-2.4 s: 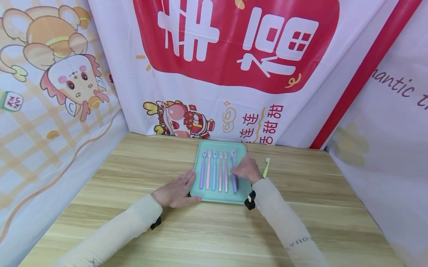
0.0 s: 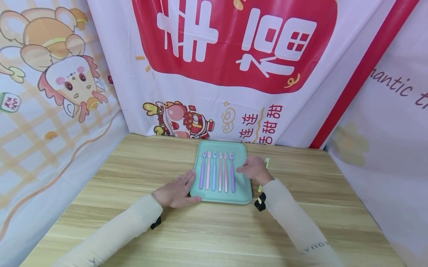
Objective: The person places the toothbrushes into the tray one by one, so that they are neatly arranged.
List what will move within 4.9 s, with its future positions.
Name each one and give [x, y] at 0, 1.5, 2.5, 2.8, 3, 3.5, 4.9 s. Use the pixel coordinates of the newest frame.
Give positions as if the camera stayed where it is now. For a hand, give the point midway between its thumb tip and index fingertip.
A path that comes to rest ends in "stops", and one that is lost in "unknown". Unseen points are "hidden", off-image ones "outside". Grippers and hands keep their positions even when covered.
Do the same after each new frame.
yellow-green toothbrush: hidden [264, 175] [271, 176] [271, 176] [271, 176] [270, 175] [249, 168]
right hand: [238, 171] [260, 179] [268, 182] [269, 181] [269, 181] [269, 179] [248, 172]

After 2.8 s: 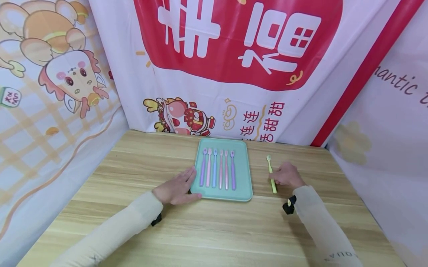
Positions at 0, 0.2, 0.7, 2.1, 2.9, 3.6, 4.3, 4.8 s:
yellow-green toothbrush: [272, 174] [272, 174] [271, 173] [250, 166] [242, 169] stops
right hand: [269, 179] [269, 179] [270, 177] [248, 170] [239, 173] stops

